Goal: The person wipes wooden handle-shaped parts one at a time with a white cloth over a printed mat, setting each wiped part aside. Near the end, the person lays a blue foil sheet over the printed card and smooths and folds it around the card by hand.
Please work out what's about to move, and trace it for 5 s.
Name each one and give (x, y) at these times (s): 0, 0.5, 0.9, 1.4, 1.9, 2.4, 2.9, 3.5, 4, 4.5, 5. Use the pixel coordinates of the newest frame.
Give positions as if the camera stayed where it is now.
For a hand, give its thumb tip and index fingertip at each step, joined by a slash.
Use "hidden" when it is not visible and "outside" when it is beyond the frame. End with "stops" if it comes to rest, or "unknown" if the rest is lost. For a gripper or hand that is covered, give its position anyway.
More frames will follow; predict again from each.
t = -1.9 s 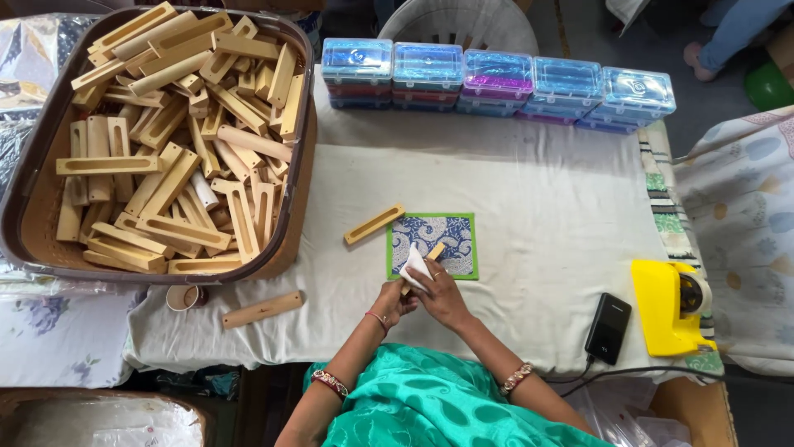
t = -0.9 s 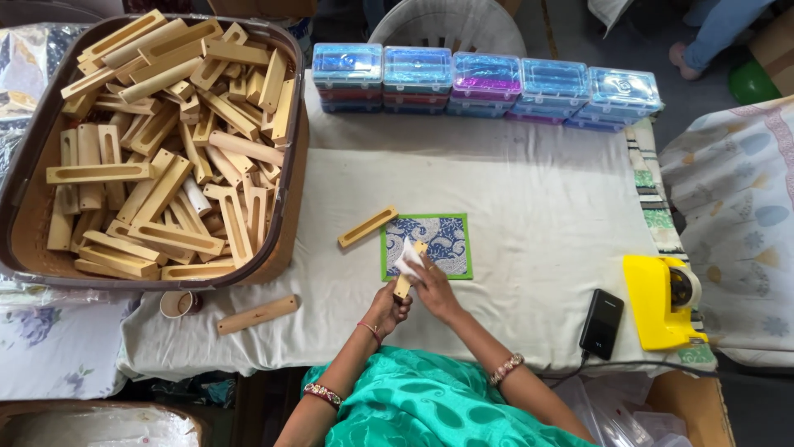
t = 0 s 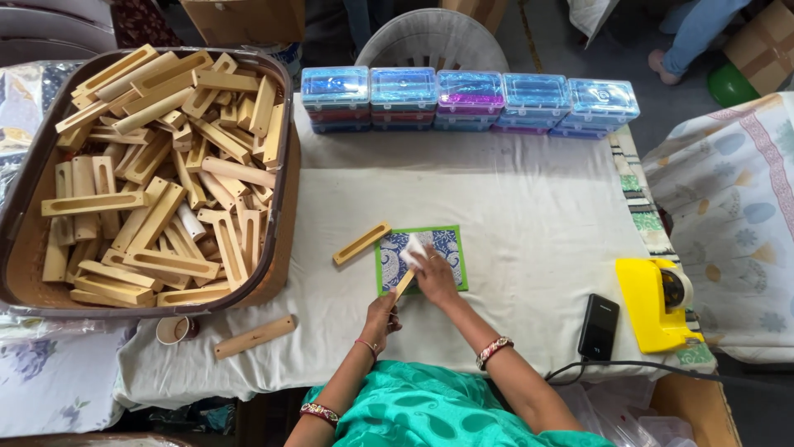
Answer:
slotted wooden handle part: (409, 276) (418, 286) (459, 259) (497, 242) stops
slotted wooden handle part: (361, 243) (361, 243) (361, 243) (361, 243) (373, 246) (440, 268) (435, 269) stops
white wiping cloth: (413, 251) (440, 270) (514, 286) (513, 284) (518, 283) (485, 266) (454, 254) (434, 288) (460, 266) (448, 262) (441, 267)
left hand: (393, 289)/(396, 302) (398, 289)/(411, 305) (448, 262)/(459, 276) (470, 278)/(469, 279) (357, 273)/(348, 259) (417, 292)/(412, 273) stops
right hand: (411, 265)/(411, 250) (443, 293)/(439, 275) (508, 303)/(513, 282) (505, 305)/(510, 283) (511, 305)/(515, 284) (488, 280)/(487, 266) (455, 264)/(451, 256) (431, 283)/(429, 272) (462, 253)/(456, 246) (452, 259)/(449, 260) (443, 267)/(441, 264)

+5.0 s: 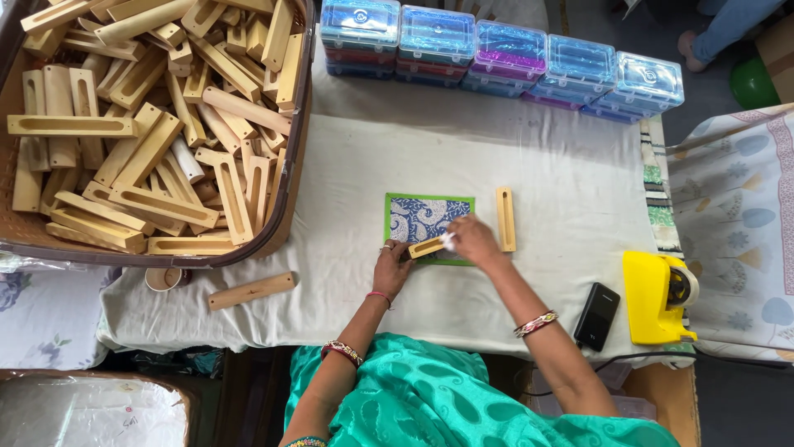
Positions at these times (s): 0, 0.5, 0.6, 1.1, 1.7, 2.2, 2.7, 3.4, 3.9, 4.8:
white wiping cloth: (448, 241) (430, 248) (458, 240) (425, 246) (442, 243) (435, 240) (426, 248) (473, 247) (423, 255) (475, 241)
right hand: (450, 242)/(448, 237) (434, 245)/(433, 241) (465, 235)/(462, 230) (431, 267)/(422, 246) (443, 268)/(435, 246) (438, 258)/(425, 241) (431, 268)/(419, 246) (481, 265)/(477, 240) (429, 281)/(416, 256) (479, 261)/(477, 233)

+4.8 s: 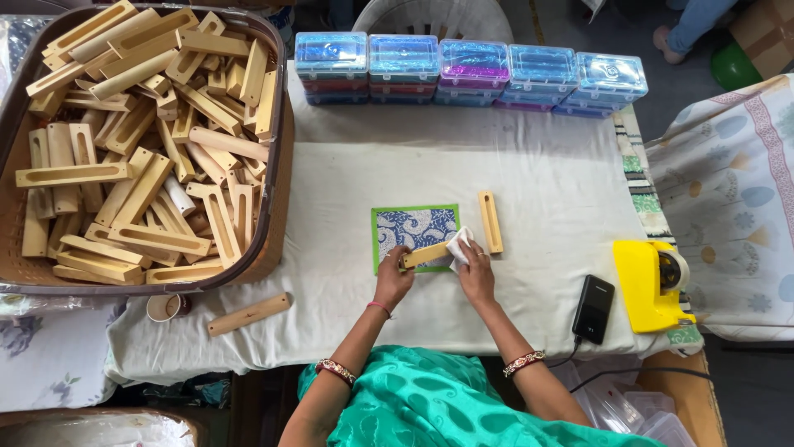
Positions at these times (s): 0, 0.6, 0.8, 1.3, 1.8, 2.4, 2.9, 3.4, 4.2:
slotted wooden handle part: (429, 253) (428, 251) (427, 248) (422, 250) (422, 253) (421, 242) (422, 242) (411, 244) (404, 247)
white wiping cloth: (460, 246) (424, 247) (421, 247) (420, 245) (434, 237) (449, 238) (430, 229) (435, 239) (396, 246)
left hand: (413, 266)/(409, 252) (409, 264)/(399, 235) (408, 266)/(397, 236) (407, 266)/(395, 244) (393, 259)/(403, 257) (417, 251)/(406, 225) (423, 259)/(419, 230) (401, 248)/(391, 237) (374, 254)/(379, 262)
right hand: (466, 265)/(461, 238) (429, 273)/(421, 247) (427, 273)/(413, 249) (425, 270)/(413, 248) (437, 264)/(427, 238) (457, 249)/(455, 227) (426, 234)/(431, 227) (435, 240)/(437, 228) (404, 266)/(393, 246)

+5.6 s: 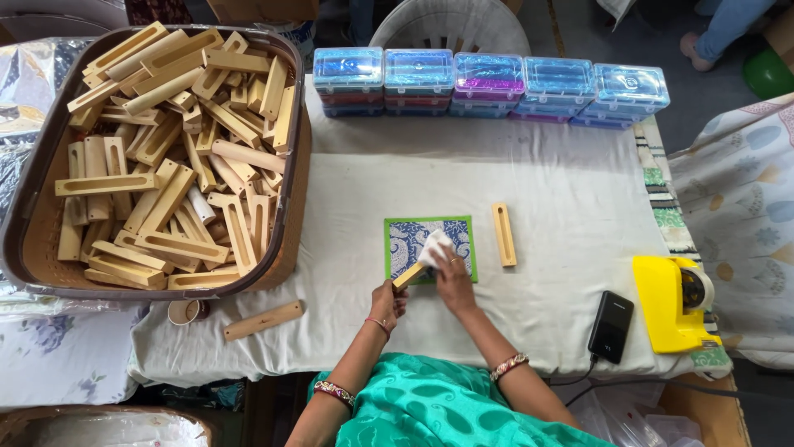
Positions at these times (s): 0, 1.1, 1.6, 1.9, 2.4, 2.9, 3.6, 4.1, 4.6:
white wiping cloth: (434, 247) (437, 242) (420, 255) (431, 245) (431, 235) (418, 254) (431, 248) (448, 253) (424, 243)
left hand: (390, 281)/(405, 287) (397, 266)/(405, 272) (403, 266)/(407, 271) (411, 272)/(407, 266) (406, 273)/(403, 258) (412, 273)/(411, 265) (408, 266)/(407, 272) (420, 267)/(415, 254) (422, 270)/(419, 251)
right hand: (439, 270)/(427, 249) (439, 259)/(435, 238) (425, 278)/(415, 256) (439, 265)/(430, 246) (440, 255)/(431, 236) (427, 277)/(415, 257) (435, 262)/(431, 241) (449, 259)/(452, 242) (425, 244)/(426, 236)

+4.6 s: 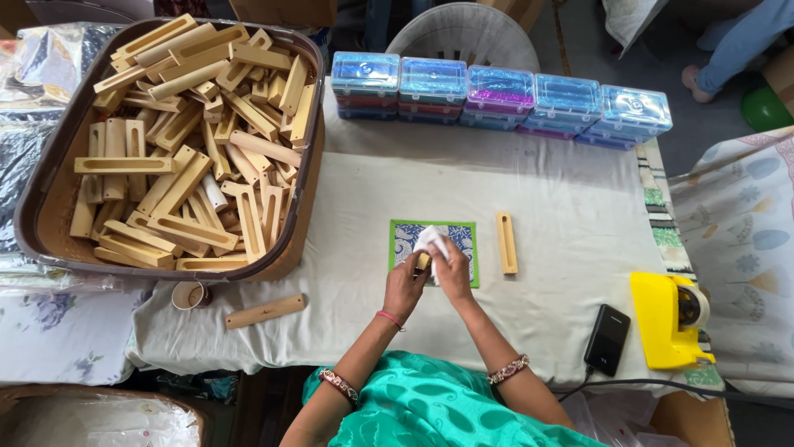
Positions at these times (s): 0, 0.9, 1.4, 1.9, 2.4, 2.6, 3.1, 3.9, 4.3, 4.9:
slotted wooden handle part: (423, 260) (412, 264) (411, 267) (411, 266) (415, 263) (415, 264) (415, 262) (423, 266) (462, 239) (496, 231)
white wiping cloth: (432, 245) (421, 254) (418, 255) (422, 257) (407, 258) (415, 255) (408, 259) (457, 255) (561, 281) (559, 282)
left hand: (428, 270)/(426, 252) (411, 275)/(408, 259) (412, 276)/(409, 259) (412, 277)/(408, 260) (407, 275)/(402, 264) (410, 277)/(403, 265) (403, 269)/(400, 274) (398, 271)/(404, 283) (448, 258)/(443, 243) (494, 267)/(485, 244)
right hand: (432, 245)/(433, 238) (430, 266)/(415, 262) (422, 272)/(415, 265) (420, 266)/(416, 262) (411, 277)/(407, 263) (419, 277)/(411, 261) (414, 280)/(403, 262) (458, 274)/(451, 254) (549, 297)/(556, 278) (543, 300)/(553, 283)

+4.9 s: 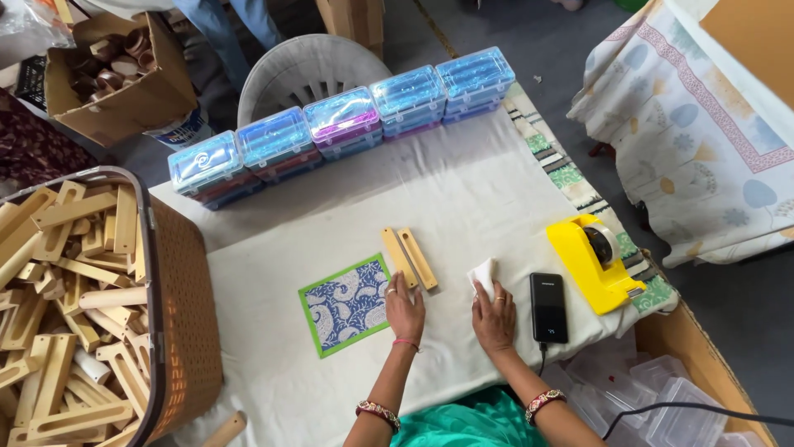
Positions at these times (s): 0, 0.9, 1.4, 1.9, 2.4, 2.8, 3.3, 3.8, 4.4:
white wiping cloth: (483, 276) (481, 276) (483, 277) (468, 269) (395, 282) stops
slotted wooden handle part: (78, 417) (78, 417) (78, 417) (78, 417) (78, 417) (104, 405) (99, 379) (92, 385) (81, 380)
left hand: (418, 289)/(399, 271) (421, 287)/(403, 275) (416, 297)/(398, 274) (258, 411)/(271, 420) outside (40, 425)/(35, 414) (102, 399)/(95, 394) (75, 412)/(70, 406) (91, 406)/(75, 401)
right hand: (476, 300)/(476, 279) (474, 301)/(474, 279) (477, 301)/(477, 281) (468, 284)/(463, 271) (399, 304)/(390, 289) (399, 305)/(391, 290) stops

